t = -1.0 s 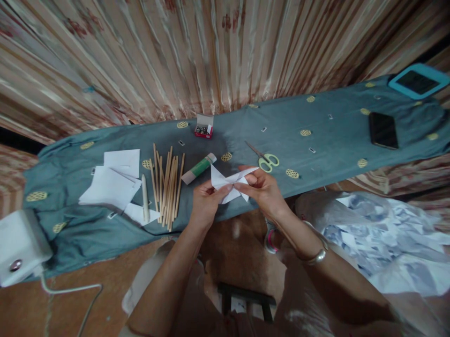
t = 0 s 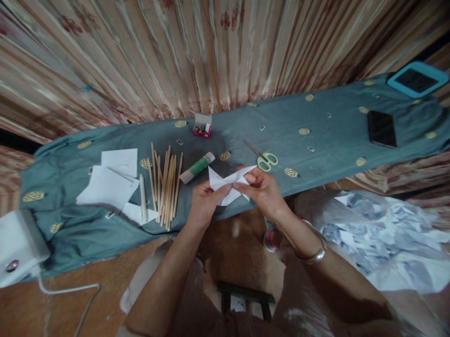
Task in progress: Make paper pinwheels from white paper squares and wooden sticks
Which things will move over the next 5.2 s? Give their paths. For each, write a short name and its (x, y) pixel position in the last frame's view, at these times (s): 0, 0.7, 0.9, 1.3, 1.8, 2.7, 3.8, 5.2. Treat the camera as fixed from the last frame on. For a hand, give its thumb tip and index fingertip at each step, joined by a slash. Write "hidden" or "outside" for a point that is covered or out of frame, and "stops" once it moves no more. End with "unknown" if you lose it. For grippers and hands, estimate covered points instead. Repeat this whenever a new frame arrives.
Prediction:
white paper pinwheel: (231, 184) (229, 185) (228, 186) (221, 186) (216, 186) (227, 181) (252, 186) (228, 212)
wooden stick: (178, 184) (178, 184) (178, 184) (178, 184) (178, 184) (177, 183) (204, 205) (226, 232)
left hand: (235, 186)/(228, 184) (234, 184)/(229, 188) (232, 184)/(227, 188) (224, 184)/(220, 186) (219, 184)/(216, 184) (177, 187)/(180, 181) (212, 202)/(208, 198) (226, 225)/(230, 226)
right hand: (231, 187)/(238, 174) (229, 187)/(233, 177) (228, 187)/(232, 178) (221, 188)/(226, 179) (217, 188)/(221, 178) (226, 186)/(233, 173) (254, 188)/(260, 184) (233, 208)/(234, 208)

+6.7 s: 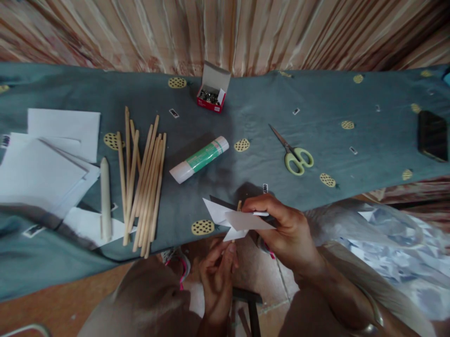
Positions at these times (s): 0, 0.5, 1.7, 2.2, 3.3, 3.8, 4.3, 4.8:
white paper pinwheel: (237, 221) (237, 213) (232, 198) (231, 198) (229, 194) (241, 190) (269, 167) (271, 150)
wooden stick: (233, 248) (231, 249) (237, 266) (237, 264) (238, 272) (245, 272) (257, 231) (251, 212)
left hand: (233, 243)/(236, 264) (233, 242)/(238, 263) (248, 263)/(240, 249) (248, 257)/(239, 249) (248, 286)/(238, 263) (264, 291)/(245, 260) (275, 248)/(257, 225) (264, 227)/(249, 211)
right hand: (249, 217)/(242, 215) (242, 212)/(240, 210) (235, 201)/(235, 198) (233, 200)/(234, 196) (228, 197)/(233, 190) (255, 173)/(253, 182) (309, 146)/(283, 152) (306, 139)/(289, 147)

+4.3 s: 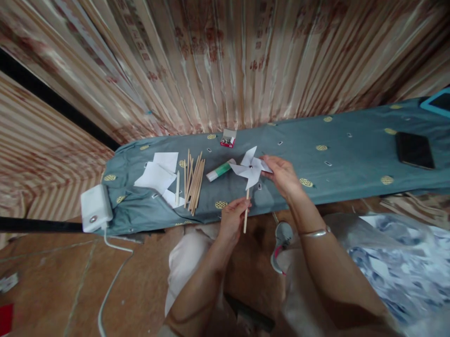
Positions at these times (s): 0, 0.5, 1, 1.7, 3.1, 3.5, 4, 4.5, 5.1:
white paper pinwheel: (250, 167) (252, 160) (248, 156) (241, 154) (254, 157) stops
wooden stick: (247, 198) (245, 190) (244, 187) (242, 185) (248, 189) stops
left hand: (253, 201)/(250, 199) (249, 193)/(246, 192) (248, 190)/(243, 188) (247, 190)/(242, 188) (253, 193)/(246, 190) stops
right hand: (263, 156)/(261, 162) (265, 154)/(265, 160) (262, 157)/(264, 165) (247, 165)/(250, 173) (263, 149)/(262, 160) (262, 150)/(260, 163) (259, 155)/(261, 167) (256, 159)/(258, 170) (263, 158)/(263, 173)

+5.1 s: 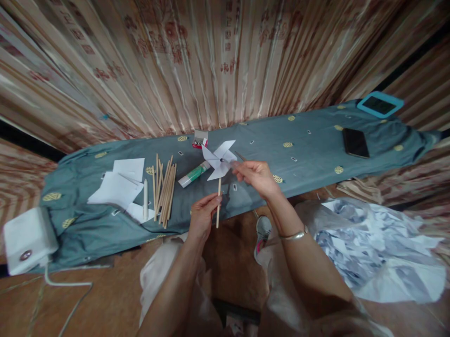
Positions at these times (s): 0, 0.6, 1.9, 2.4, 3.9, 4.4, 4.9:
right hand: (232, 161)/(234, 175) (236, 157)/(238, 163) (231, 166)/(235, 170) (225, 172)/(233, 176) (234, 161)/(238, 169) (232, 164)/(237, 171) (230, 167)/(234, 173)

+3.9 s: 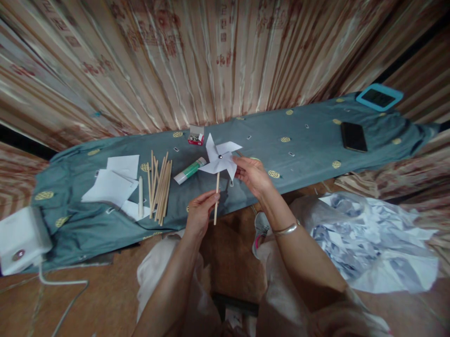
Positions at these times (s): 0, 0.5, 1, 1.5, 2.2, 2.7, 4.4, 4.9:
white paper pinwheel: (220, 156) (219, 156) (219, 156) (218, 156) (214, 155) (236, 133) (286, 116) (286, 114)
wooden stick: (217, 189) (217, 189) (217, 189) (216, 190) (213, 189) (243, 163) (298, 129) (298, 129)
left hand: (222, 195)/(218, 191) (222, 194)/(217, 191) (222, 194)/(217, 191) (222, 194)/(216, 191) (219, 193)/(216, 189) (223, 195)/(222, 193) (218, 216)/(221, 215) unknown
right hand: (229, 156)/(234, 165) (227, 160)/(233, 167) (225, 163)/(230, 169) (220, 164)/(226, 172) (213, 188)/(214, 190) (244, 161)/(244, 164) (291, 134)/(293, 131) (202, 200)/(202, 201)

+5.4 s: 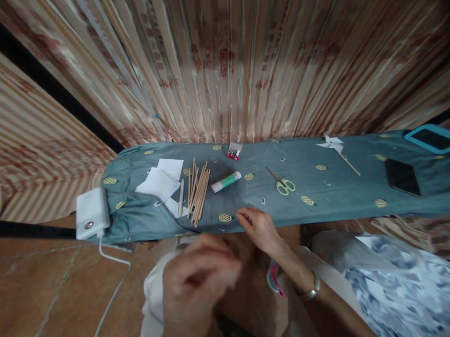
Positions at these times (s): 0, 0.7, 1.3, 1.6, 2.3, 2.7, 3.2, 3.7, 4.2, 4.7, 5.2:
white paper square: (160, 184) (160, 184) (156, 183) (156, 183) (158, 183) (157, 182) (158, 182) (158, 184) (254, 198) (261, 199) (257, 197)
right hand: (239, 216)/(236, 219) (246, 212)/(244, 216) (243, 213)/(240, 218) (243, 213)/(240, 218) (242, 213)/(239, 218) (242, 213)/(239, 218) (242, 213)/(240, 218) (244, 214)/(241, 219) (277, 201)/(270, 197) (269, 207)/(263, 206) (266, 195)/(263, 198)

